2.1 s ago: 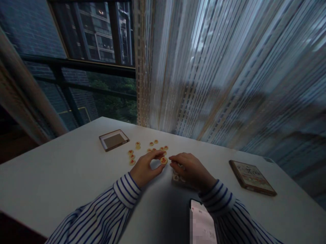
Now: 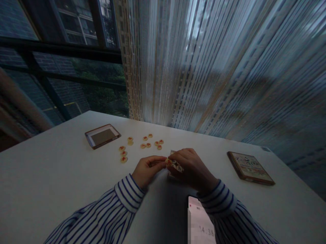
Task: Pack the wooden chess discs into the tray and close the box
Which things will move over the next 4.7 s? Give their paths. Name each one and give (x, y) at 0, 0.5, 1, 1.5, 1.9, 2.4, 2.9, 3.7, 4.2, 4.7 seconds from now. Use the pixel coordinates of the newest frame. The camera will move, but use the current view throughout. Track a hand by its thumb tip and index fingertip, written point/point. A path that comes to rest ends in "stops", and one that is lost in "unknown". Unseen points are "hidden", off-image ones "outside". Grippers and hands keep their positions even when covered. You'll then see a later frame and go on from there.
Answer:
round wooden chess disc with red character: (168, 162) (173, 162) (174, 167) stops
left hand: (168, 164)/(167, 160) (164, 161)/(164, 159) (163, 163)/(164, 160) (163, 163)/(165, 161) (163, 164)/(165, 161) (163, 164)/(164, 161) (163, 164)/(164, 161) (162, 166)/(163, 167) (163, 169)/(164, 168) (148, 171)/(150, 165)
right hand: (169, 167)/(169, 161) (173, 165)/(172, 161) (173, 173)/(174, 168) (173, 175)/(173, 172) (172, 175)/(174, 173) (173, 174)/(174, 173) (172, 175)/(174, 173) (180, 161)/(181, 166) (177, 163)/(173, 159) (169, 164)/(166, 159)

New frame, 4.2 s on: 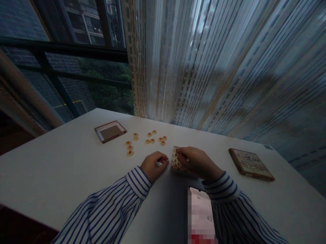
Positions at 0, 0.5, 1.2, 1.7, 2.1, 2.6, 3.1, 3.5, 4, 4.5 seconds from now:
round wooden chess disc with red character: (128, 144) (128, 144) (128, 144) (128, 143) (127, 143) (127, 138) (135, 140) (147, 143) (162, 145) (169, 153)
left hand: (167, 162)/(168, 162) (153, 164)/(154, 158) (123, 146)/(126, 139) (127, 146)/(130, 140) (128, 144)/(130, 139) (127, 140)/(129, 134) (134, 144)/(137, 136) (146, 146)/(149, 138) (163, 149)/(163, 141) (171, 156)/(170, 149)
right hand: (180, 157)/(176, 154) (173, 157)/(169, 154) (155, 155)/(152, 151) (152, 153)/(149, 150) (153, 154)/(150, 150) (155, 155)/(152, 151) (169, 156)/(164, 151) (182, 156)/(177, 152) (187, 153)/(183, 149) (188, 152)/(184, 148)

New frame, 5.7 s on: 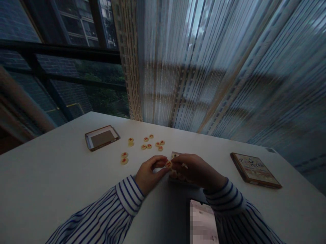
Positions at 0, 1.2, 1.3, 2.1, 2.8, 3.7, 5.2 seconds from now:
round wooden chess disc with red character: (169, 165) (170, 164) (170, 164) (170, 163) (176, 161) (176, 165) (176, 167)
right hand: (173, 166)/(171, 167) (171, 168)/(171, 164) (171, 169)/(171, 164) (172, 168)/(171, 164) (177, 163)/(174, 161) (178, 168)/(176, 167) (177, 167)/(176, 171)

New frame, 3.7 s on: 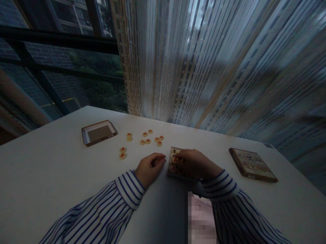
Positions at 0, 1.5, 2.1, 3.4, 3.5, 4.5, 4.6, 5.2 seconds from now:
left hand: (165, 161)/(166, 158) (165, 161)/(166, 159) (165, 162)/(166, 158) (151, 150)/(151, 150) (148, 147)/(149, 147) (144, 144)/(145, 138) (144, 144)/(145, 138) (147, 140)/(147, 135)
right hand: (178, 163)/(176, 162) (177, 162)/(176, 165) (177, 161)/(176, 162) (175, 145)/(173, 142) (175, 146)/(173, 143) (164, 159)/(162, 156) (164, 159)/(161, 156) (166, 157)/(163, 153)

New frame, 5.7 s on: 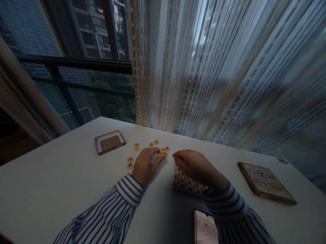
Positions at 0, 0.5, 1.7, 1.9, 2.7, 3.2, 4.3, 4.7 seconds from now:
round wooden chess disc with red character: (160, 154) (179, 161) (180, 166) (179, 165) (184, 169) (187, 168) (191, 173) (191, 175)
left hand: (163, 157)/(160, 151) (180, 164)/(178, 159) (180, 168)/(179, 165) (178, 166)/(178, 163) (183, 171)/(180, 168) (180, 167)/(177, 168) (175, 167)/(173, 167) (174, 167)/(173, 168)
right hand: (176, 158)/(172, 159) (184, 158)/(179, 158) (183, 162)/(178, 165) (183, 164)/(177, 164) (184, 173)/(181, 168) (187, 172)/(183, 166) (189, 176)/(188, 177) (189, 177)/(189, 179)

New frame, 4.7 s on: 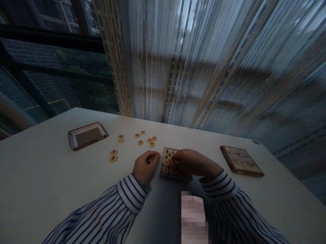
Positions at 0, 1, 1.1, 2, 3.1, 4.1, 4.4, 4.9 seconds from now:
left hand: (160, 155)/(160, 156) (160, 156)/(159, 156) (160, 156)/(159, 157) (160, 156)/(160, 157) (162, 162)/(164, 158) (162, 163)/(165, 158) (161, 161)/(163, 157) (152, 156)/(152, 155)
right hand: (175, 163)/(176, 166) (175, 163)/(176, 166) (176, 163)/(176, 166) (176, 163)/(175, 164) (188, 152)/(189, 155) (188, 152)/(188, 154) (189, 149)/(189, 150) (178, 147)/(175, 147)

